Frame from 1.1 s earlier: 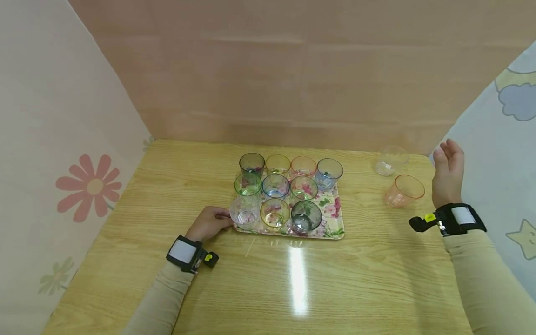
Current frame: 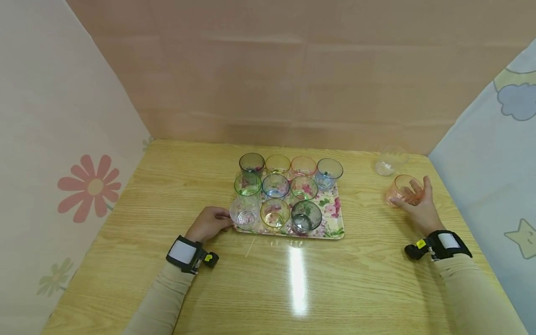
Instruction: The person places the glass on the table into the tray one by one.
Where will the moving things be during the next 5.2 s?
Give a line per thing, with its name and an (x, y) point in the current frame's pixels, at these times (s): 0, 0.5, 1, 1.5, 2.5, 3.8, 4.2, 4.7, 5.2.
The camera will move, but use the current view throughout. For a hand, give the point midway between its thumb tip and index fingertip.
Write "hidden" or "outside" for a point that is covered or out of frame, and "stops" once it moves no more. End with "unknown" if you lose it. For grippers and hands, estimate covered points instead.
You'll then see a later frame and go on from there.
pink glass: (405, 191) (404, 191) (401, 189) (383, 186) (335, 194) (330, 195) stops
right hand: (421, 186) (413, 188) (410, 187) (391, 186) (341, 196) (383, 169) (422, 146) (425, 144) (409, 154)

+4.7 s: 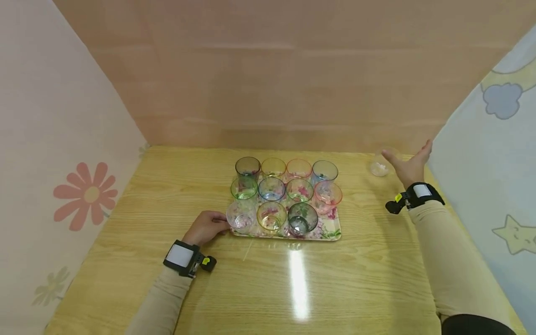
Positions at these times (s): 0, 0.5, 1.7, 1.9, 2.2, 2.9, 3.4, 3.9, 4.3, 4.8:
clear glass: (384, 162) (384, 162) (384, 164) (384, 163) (386, 161) (377, 179) (358, 211) (343, 221) (336, 222) (332, 222)
right hand: (418, 143) (403, 154) (399, 151) (400, 150) (399, 152) (389, 177) (366, 209) (346, 221) (339, 224) (335, 225)

